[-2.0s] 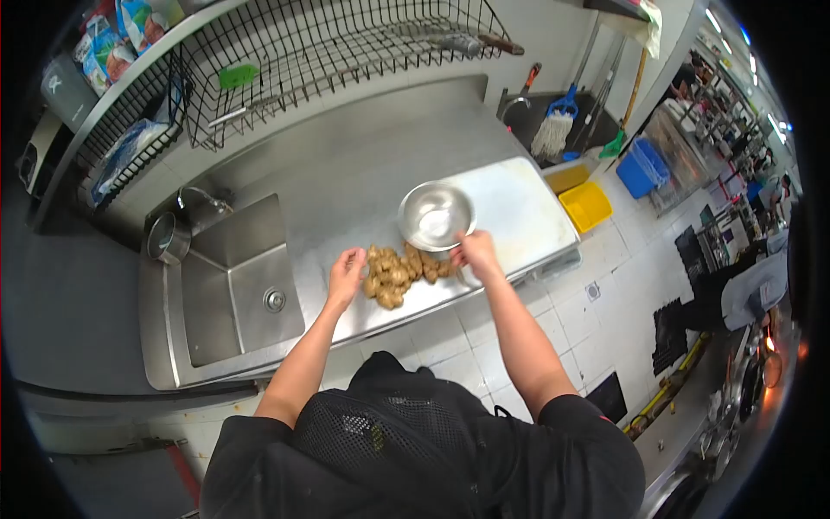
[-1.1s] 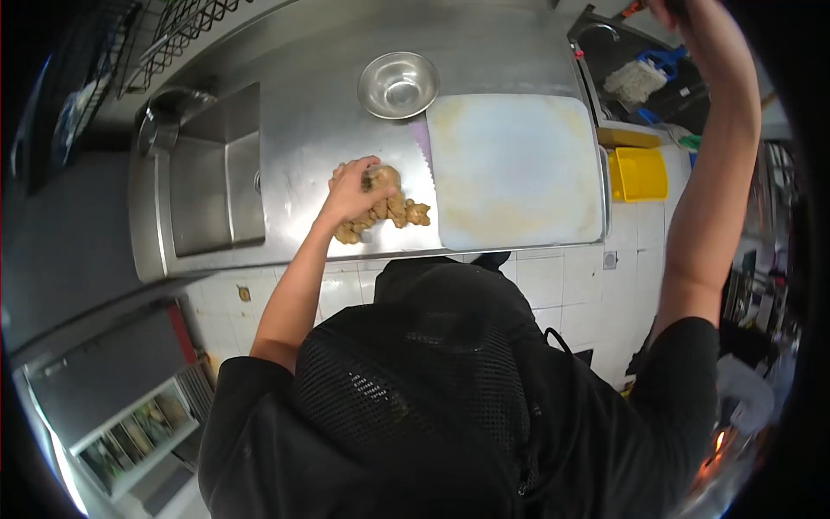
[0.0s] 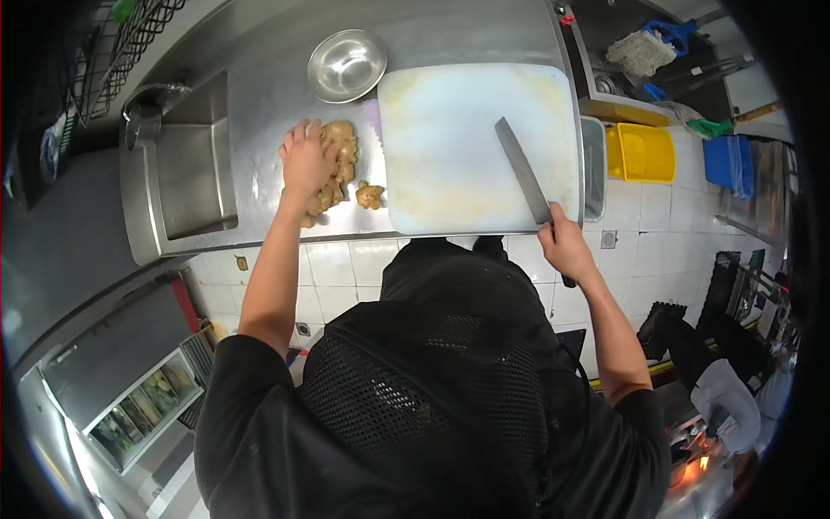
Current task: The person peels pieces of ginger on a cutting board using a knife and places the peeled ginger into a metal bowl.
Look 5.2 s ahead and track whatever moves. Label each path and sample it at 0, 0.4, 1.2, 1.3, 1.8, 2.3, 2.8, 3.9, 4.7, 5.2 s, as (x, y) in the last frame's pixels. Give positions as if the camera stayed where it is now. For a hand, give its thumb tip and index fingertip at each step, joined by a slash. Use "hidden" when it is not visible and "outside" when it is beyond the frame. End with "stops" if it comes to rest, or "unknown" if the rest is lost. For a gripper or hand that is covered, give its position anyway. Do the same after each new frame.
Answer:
wooden-handled cleaver knife: (532, 188) (516, 176) (487, 167) (481, 169) (493, 181) (461, 138) (493, 183) (489, 178) (469, 145) (459, 140)
small ginger knob: (370, 196) (374, 195) (458, 164) (459, 165) (458, 163) (460, 163) (460, 170) (466, 175) stops
left hand: (336, 145)/(325, 119) (373, 203)/(379, 181) (456, 170)/(453, 148) (457, 171)/(455, 150) (459, 171)/(458, 148) (459, 173)/(456, 150) (465, 170)/(465, 156) stops
right hand: (545, 220)/(547, 210) (529, 215)/(535, 204) (513, 215)/(519, 208) (513, 220)/(517, 213) (528, 231)/(527, 219) (489, 177)/(491, 167) (522, 232)/(529, 223) (518, 223)/(521, 212) (497, 184)/(500, 175) (486, 183)/(490, 172)

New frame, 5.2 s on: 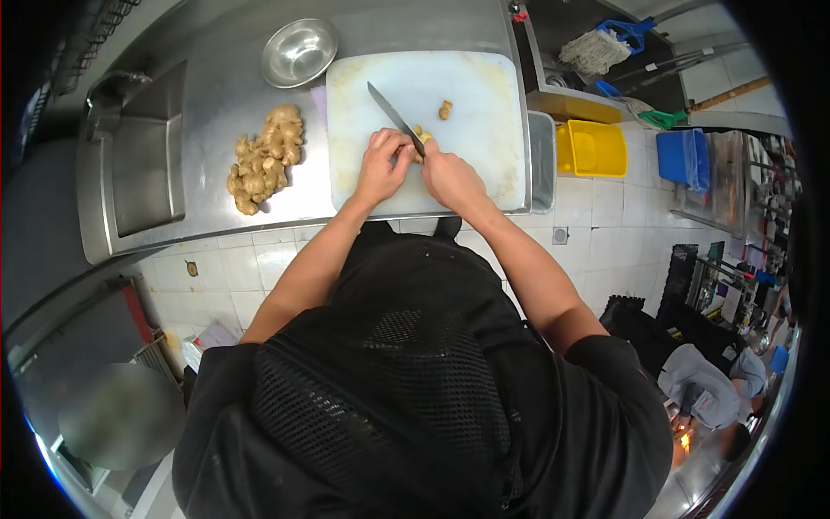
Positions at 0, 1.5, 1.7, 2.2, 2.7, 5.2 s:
wooden-handled cleaver knife: (405, 128) (425, 151) (473, 141) (503, 149) (430, 179) (467, 167)
small ginger knob: (415, 154) (396, 166) (392, 169) (414, 159) (412, 163) (430, 203)
left hand: (411, 146)/(411, 142) (384, 162)/(384, 157) (388, 173)/(384, 160) (413, 163)/(411, 149) (410, 167)/(409, 154) unknown
right hand: (430, 165)/(434, 154) (442, 177)/(448, 171) (476, 162)/(483, 160) (507, 184)/(515, 181) (465, 228)/(460, 194) unknown

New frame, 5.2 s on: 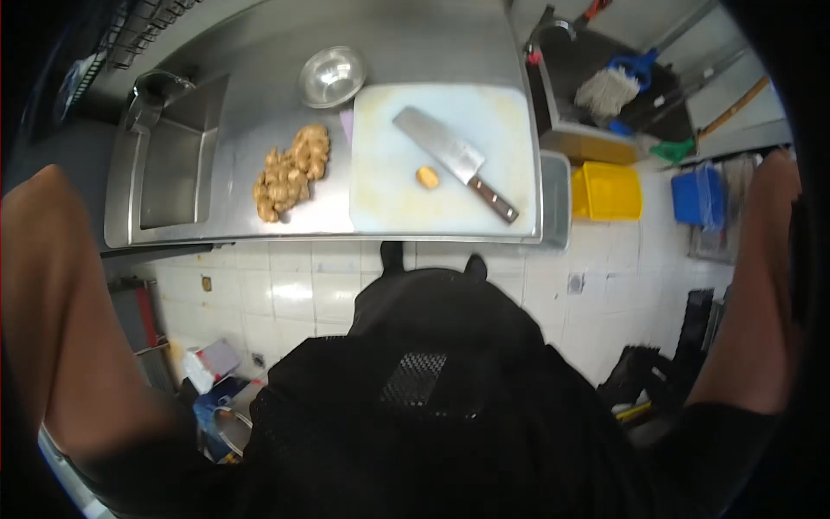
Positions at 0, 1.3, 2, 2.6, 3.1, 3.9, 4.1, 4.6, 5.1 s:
wooden-handled cleaver knife: (453, 156) (453, 156) (453, 156) (447, 150) (433, 166) (432, 184) (432, 170) (444, 183) (464, 178)

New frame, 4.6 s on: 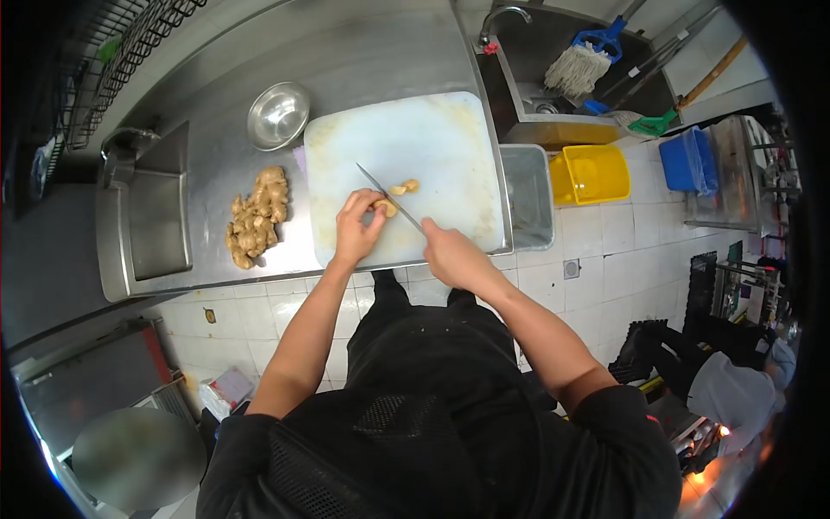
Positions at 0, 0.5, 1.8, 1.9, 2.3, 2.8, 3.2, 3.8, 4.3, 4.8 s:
wooden-handled cleaver knife: (401, 209) (422, 201) (401, 207) (421, 207) (461, 199) (394, 218) (390, 209) (400, 203) (396, 229) (387, 210)
left hand: (382, 204)/(381, 193) (382, 204)/(383, 196) (377, 214)/(377, 205) (376, 208)/(373, 201) (362, 192)/(358, 192) (381, 210)/(376, 197) stops
right hand: (426, 239)/(427, 227) (440, 237)/(443, 227) (422, 229)/(422, 225) (438, 234)/(437, 233) (471, 236)/(474, 231) (433, 264)/(433, 251) (427, 254)/(427, 239) (415, 224)/(414, 214) (430, 274)/(433, 253) (418, 254)/(421, 235)

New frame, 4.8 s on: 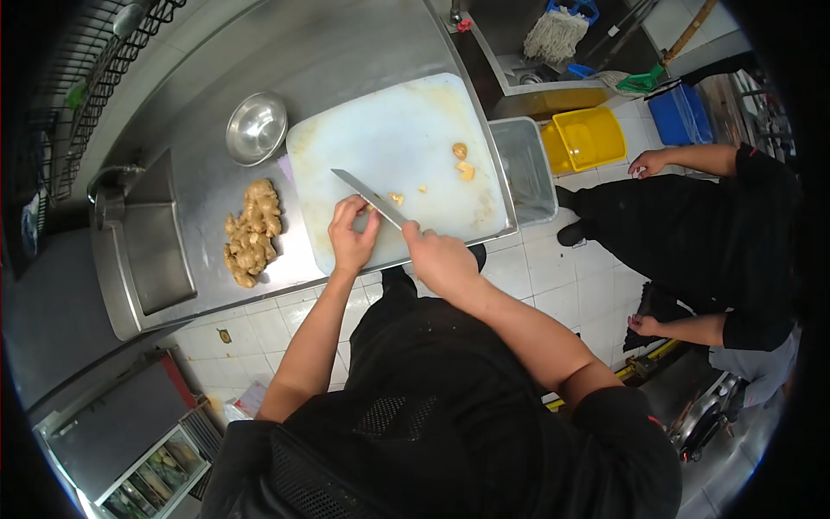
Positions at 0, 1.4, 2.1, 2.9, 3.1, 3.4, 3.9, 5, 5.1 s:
small metal bowl: (257, 128) (257, 128) (257, 128) (257, 128) (257, 128) (257, 128) (291, 91) hidden hidden
wooden-handled cleaver knife: (381, 206) (378, 196) (402, 197) (383, 197) (391, 206) (398, 204) (443, 187) (460, 170) (461, 169)
small ginger knob: (371, 209) (374, 205) (368, 212) (366, 215) (353, 209) (272, 126) hidden hidden hidden
left hand: (375, 209)/(368, 199) (377, 206)/(372, 196) (364, 219)/(360, 209) (372, 219)/(361, 209) (359, 208)/(345, 201) (278, 119)/(267, 117) (323, 104)/(320, 92) (256, 192)/(242, 182) (263, 195)/(247, 180)
right hand: (420, 247)/(420, 228) (420, 233)/(415, 218) (421, 223)/(420, 213) (408, 225)/(406, 213) (414, 231)/(413, 223) (416, 233)/(423, 229) (448, 218)/(456, 218) (474, 196)/(482, 196) (471, 193)/(478, 193)

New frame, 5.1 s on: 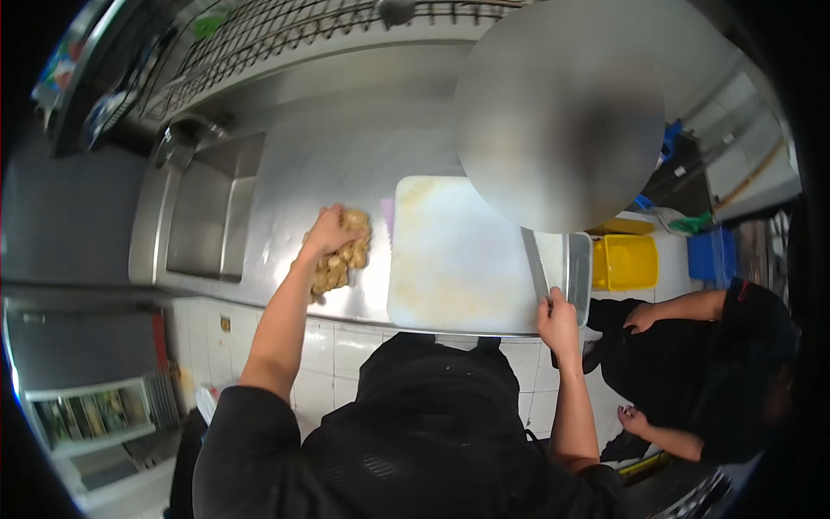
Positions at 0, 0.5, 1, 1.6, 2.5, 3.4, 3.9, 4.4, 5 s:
wooden-handled cleaver knife: (541, 272) (536, 268) (495, 267) (501, 243) (521, 282) (513, 261) (522, 272) (509, 259) (517, 279)
large branched ginger root: (354, 234) (474, 270) (489, 270) (466, 258) (428, 208) stops
left hand: (356, 225)/(343, 204) (465, 257)/(476, 236) (482, 283)/(482, 253) (461, 270)/(465, 240) (500, 263)/(504, 251) (500, 267)/(506, 256) (498, 265)/(502, 259) stops
right hand: (542, 295)/(547, 297) (540, 299)/(546, 298) (511, 315)/(517, 305) (511, 291)/(518, 282) (530, 331)/(534, 321) (524, 305)/(526, 295) (531, 318)/(535, 307) (521, 304)/(524, 290) (533, 328)/(537, 314)

